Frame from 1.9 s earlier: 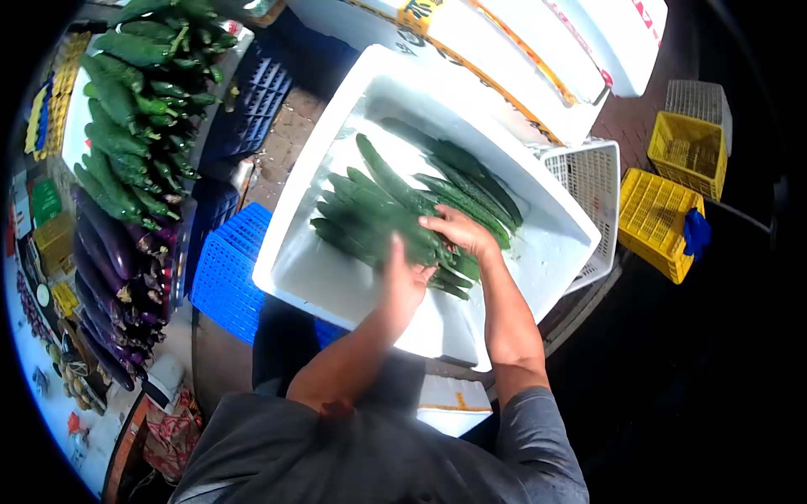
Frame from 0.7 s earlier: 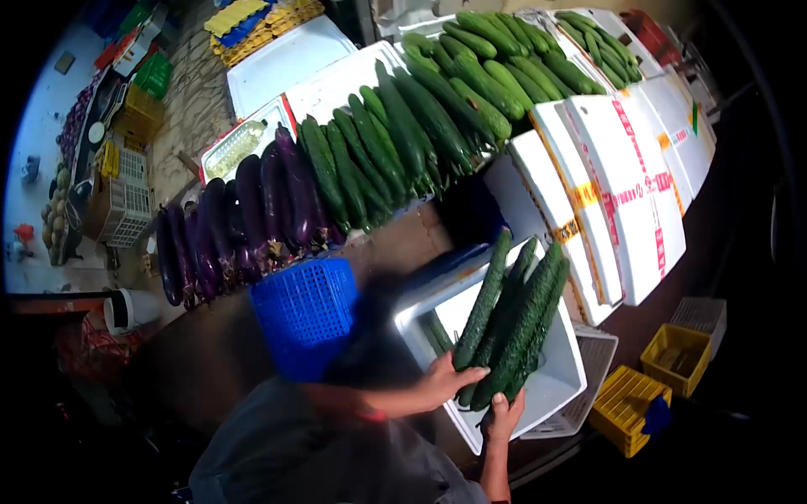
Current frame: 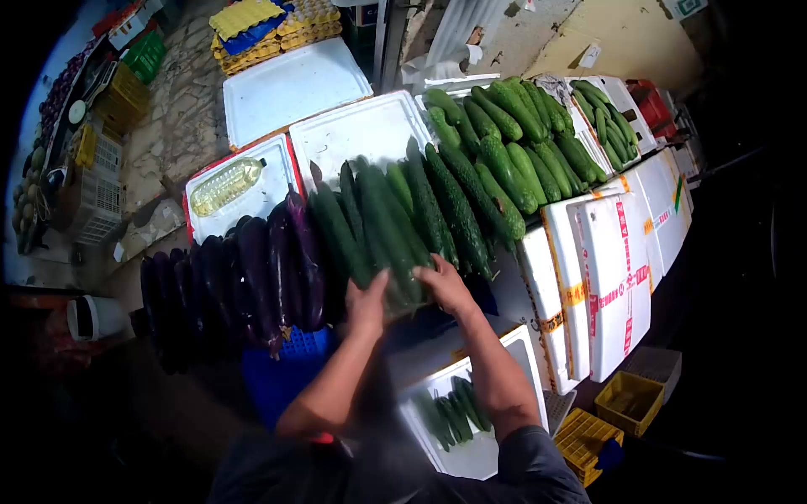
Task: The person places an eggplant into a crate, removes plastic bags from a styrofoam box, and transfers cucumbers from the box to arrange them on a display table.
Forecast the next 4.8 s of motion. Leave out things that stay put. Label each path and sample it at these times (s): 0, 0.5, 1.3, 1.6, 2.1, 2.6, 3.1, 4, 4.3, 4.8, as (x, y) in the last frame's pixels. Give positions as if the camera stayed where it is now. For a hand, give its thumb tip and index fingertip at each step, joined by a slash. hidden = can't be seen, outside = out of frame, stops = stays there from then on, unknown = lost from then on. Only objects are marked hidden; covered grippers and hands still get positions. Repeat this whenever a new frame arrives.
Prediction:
large bunch of dark cucumbers: (372, 233) (381, 238) (392, 240) (370, 230) stops
bunch of three long cucumbers: hidden hidden hidden hidden (439, 407) (424, 401) (422, 399) (426, 399) (446, 405) (476, 448)
left hand: (383, 276)/(372, 265) (365, 277)/(360, 273) (361, 276)/(348, 286) (357, 277)/(350, 294) (399, 372)/(399, 369) (446, 410)/(440, 407) (444, 415)/(441, 412) (446, 414)/(443, 413) (447, 429)/(444, 432) (443, 461)/(428, 463)
right hand: (416, 270)/(420, 260) (419, 270)/(424, 258) (443, 270)/(452, 260) (471, 306)/(472, 299) (443, 440)/(443, 441) (434, 429)/(445, 423) (433, 427)/(448, 422) (437, 430)/(441, 420) (449, 429)/(447, 422) (471, 485)/(465, 484)

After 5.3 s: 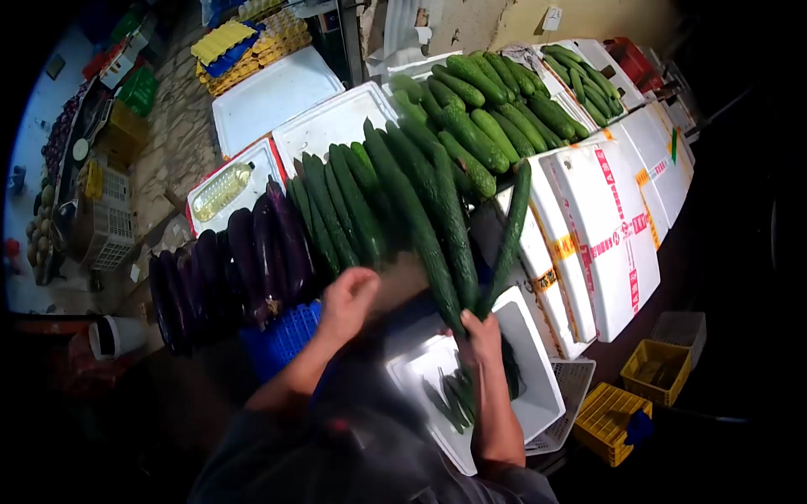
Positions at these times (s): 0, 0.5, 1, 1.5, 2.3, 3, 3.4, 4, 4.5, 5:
bunch of three long cucumbers: (454, 233) (396, 173) (406, 173) (412, 174) (398, 176) stops
bunch of shorter dark cucumbers: (463, 401) (463, 401) (463, 401) (463, 401) (463, 401) (459, 403) (460, 403) (462, 404) (466, 404) (480, 417)
left hand: (377, 287)/(377, 280) (391, 207)/(365, 188) (393, 200)/(373, 175) (433, 192)/(419, 165) (476, 378)/(479, 366) (468, 382)/(466, 375) (465, 384)/(466, 373) (473, 385)/(462, 376) (476, 395)/(472, 390) (471, 427)/(479, 414)
right hand: (462, 312)/(461, 304) (411, 218)/(419, 215) (456, 193)/(468, 192) (455, 202)/(468, 200) (454, 401)/(450, 401) (452, 398)/(445, 394) (460, 401)/(451, 393) (465, 404)/(461, 393) (473, 411)/(473, 396) (478, 427)/(473, 416)

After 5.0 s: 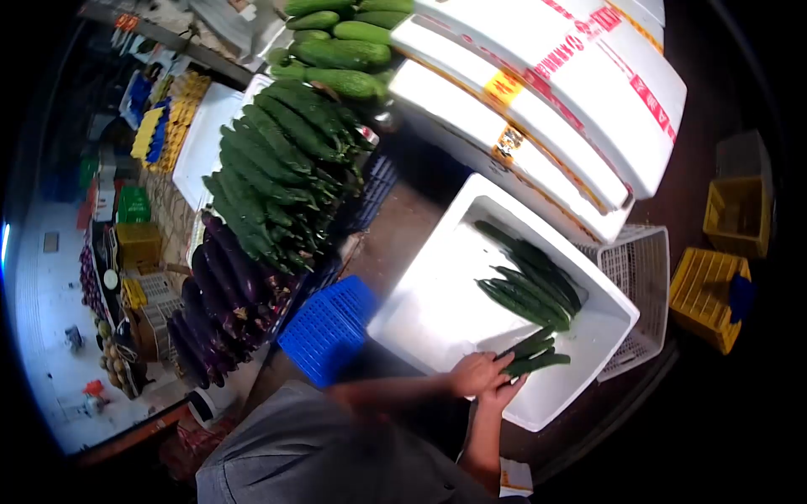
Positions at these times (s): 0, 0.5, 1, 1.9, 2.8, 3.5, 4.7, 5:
bunch of shorter dark cucumbers: (527, 355) (455, 224) (245, 120) (298, 120) (288, 119) hidden (297, 119) (304, 124)
left hand: (501, 377)/(510, 357) (391, 329)/(370, 282) (237, 154)/(234, 155) (234, 173)/(236, 170) (258, 102)/(261, 92) unknown
right hand: (525, 370)/(515, 356) (448, 263)/(442, 248) (228, 119)/(254, 117) (289, 89)/(300, 78) (299, 100)/(312, 83) (325, 88)/(334, 87) (301, 70)/(320, 70) (375, 168)/(380, 172)

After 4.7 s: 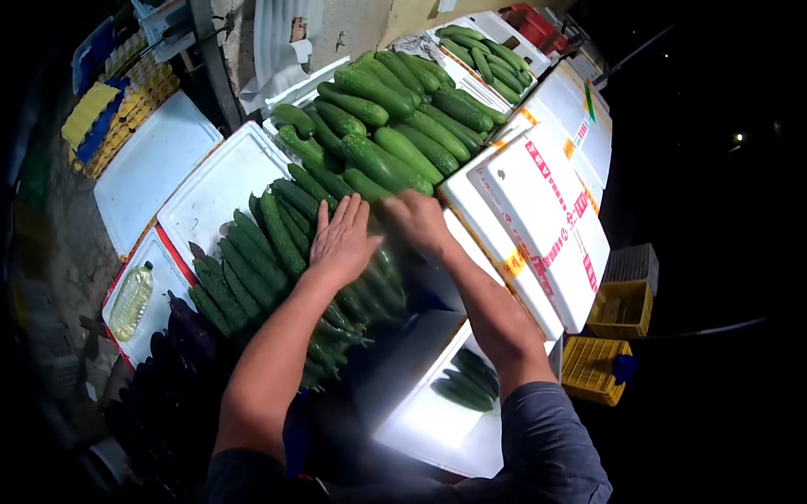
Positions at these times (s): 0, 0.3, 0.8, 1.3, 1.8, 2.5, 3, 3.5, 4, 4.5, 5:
single slender cucumber: hidden hidden hidden (473, 371) (475, 396) (339, 244) (343, 254) hidden hidden hidden hidden
left hand: (377, 235)/(363, 203) (380, 232)/(368, 199) (476, 401)/(475, 395) (447, 399)/(444, 395) (445, 424)/(438, 416) (343, 325)/(329, 315) (349, 307)/(349, 318) (461, 411)/(454, 406) (476, 372)/(481, 361) (472, 380)/(475, 360) (462, 392)/(455, 379)
right hand: (394, 204)/(402, 207) (448, 327)/(444, 327) (454, 423)/(446, 425) (473, 372)/(482, 365) (487, 425)/(486, 432) (379, 300)/(390, 294) (438, 402)/(439, 398) (443, 407)/(437, 407) (455, 396)/(450, 398) (458, 393)/(448, 393) (457, 399)/(451, 395)

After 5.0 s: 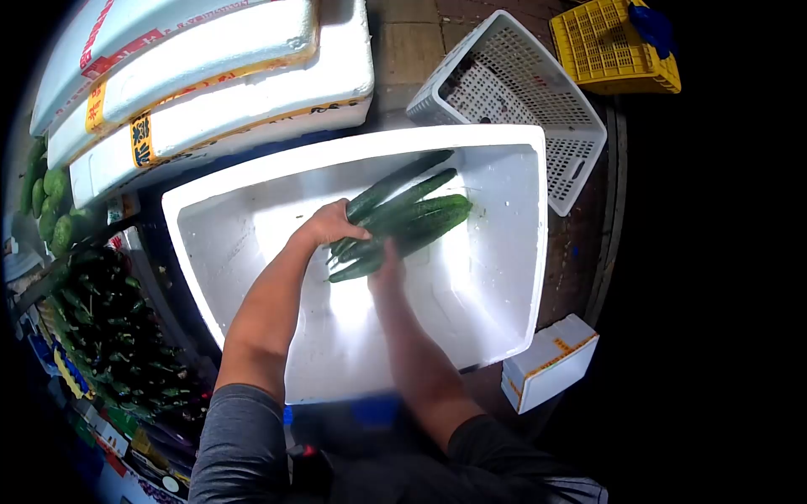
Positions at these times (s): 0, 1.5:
bunch of bumpy dark cucumbers: (397, 220) (75, 422)
left hand: (367, 237)/(356, 217) (132, 472)/(123, 449)
right hand: (391, 240)/(387, 235) (111, 421)/(109, 396)

